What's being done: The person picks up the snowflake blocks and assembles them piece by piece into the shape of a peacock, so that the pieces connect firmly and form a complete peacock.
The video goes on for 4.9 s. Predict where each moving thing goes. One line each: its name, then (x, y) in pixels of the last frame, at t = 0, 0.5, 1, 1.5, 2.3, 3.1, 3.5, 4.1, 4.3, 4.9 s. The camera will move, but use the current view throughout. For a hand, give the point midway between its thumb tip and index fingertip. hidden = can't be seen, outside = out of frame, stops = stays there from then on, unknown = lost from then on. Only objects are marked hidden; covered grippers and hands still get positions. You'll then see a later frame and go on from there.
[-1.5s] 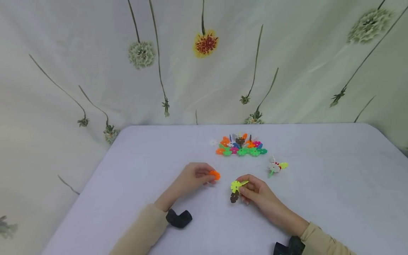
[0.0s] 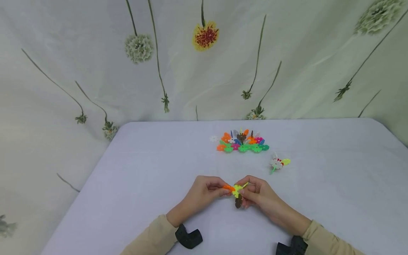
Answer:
orange snowflake block: (229, 188) (230, 184) (241, 200) (248, 201) (237, 201) (237, 201) (231, 201) (219, 172) (219, 167) (219, 167)
white snowflake block: (214, 139) (214, 139) (209, 144) (205, 149) (228, 183) (230, 186) (227, 185) (218, 177) (215, 175) (207, 169)
yellow and brown snowflake block cluster: (238, 193) (240, 188) (243, 186) (241, 187) (238, 187) (238, 190) (235, 192) (218, 183) (212, 179) (212, 179)
left hand: (222, 191) (211, 169) (206, 138) (199, 150) (219, 180) (221, 182) (218, 181) (206, 178) (200, 173) (201, 148)
right hand: (228, 188) (230, 180) (233, 176) (233, 182) (233, 186) (232, 190) (226, 192) (227, 192) (227, 188) (234, 153)

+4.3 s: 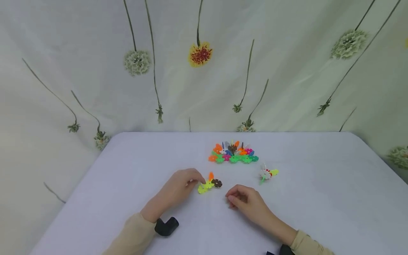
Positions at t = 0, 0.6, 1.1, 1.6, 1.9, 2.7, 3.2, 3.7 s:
white snowflake block: (207, 183) (200, 177) (200, 177) (200, 177) (200, 177) hidden hidden hidden
large multicolored snowflake block fan: (233, 154) (233, 154) (233, 154) (236, 152) (234, 150) (235, 153) (239, 185) (232, 196)
left hand: (193, 181) (194, 157) (205, 153) (208, 154) (201, 153) (207, 174) (218, 200) (218, 191)
right hand: (219, 196) (225, 162) (224, 158) (229, 156) (228, 156) (224, 168) (227, 195) (225, 196)

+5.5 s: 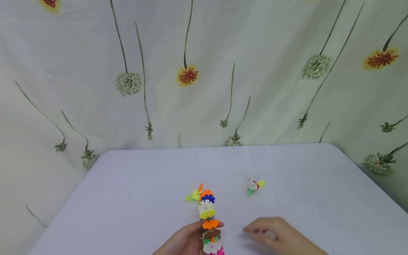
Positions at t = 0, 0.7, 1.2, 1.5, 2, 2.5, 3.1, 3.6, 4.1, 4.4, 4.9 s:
large multicolored snowflake block fan: (210, 223) (209, 227) (200, 225) (201, 230) (201, 229) (201, 230) (208, 223) (209, 225) (211, 225) (212, 224) (215, 223)
white, red, green and yellow snowflake block cluster: (254, 186) (254, 186) (252, 190) (248, 189) (245, 188) (246, 187) (235, 221) (234, 217) stops
left hand: (208, 220) (205, 222) (201, 217) (202, 222) (201, 220) (203, 224) (206, 211) (207, 215) unknown
right hand: (238, 229) (253, 186) (251, 188) (248, 186) (241, 192) (239, 189) (228, 213) (226, 211) (222, 212) (222, 211) (223, 216)

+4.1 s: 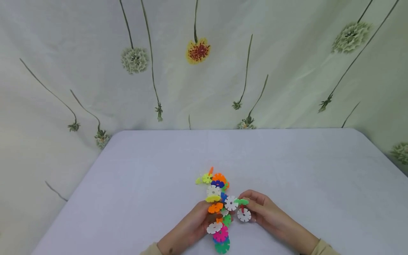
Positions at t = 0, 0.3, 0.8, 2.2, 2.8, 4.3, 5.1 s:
large multicolored snowflake block fan: (220, 211) (221, 210) (224, 210) (222, 210) (224, 211) (236, 201) (237, 200)
white, red, green and yellow snowflake block cluster: (240, 208) (240, 206) (242, 208) (242, 208) (243, 210) (248, 195) (252, 197)

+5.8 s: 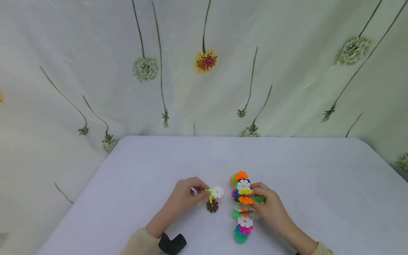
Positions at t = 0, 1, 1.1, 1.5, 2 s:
white snowflake block: (217, 192) (230, 203) (230, 202) (231, 198) (217, 178)
yellow and brown snowflake block cluster: (211, 198) (222, 208) (222, 207) (223, 204) (214, 188)
large multicolored snowflake block fan: (244, 205) (243, 208) (242, 208) (242, 203) (225, 175)
left hand: (202, 193) (215, 203) (215, 202) (214, 199) (204, 185)
right hand: (238, 201) (237, 203) (237, 202) (236, 194) (244, 184)

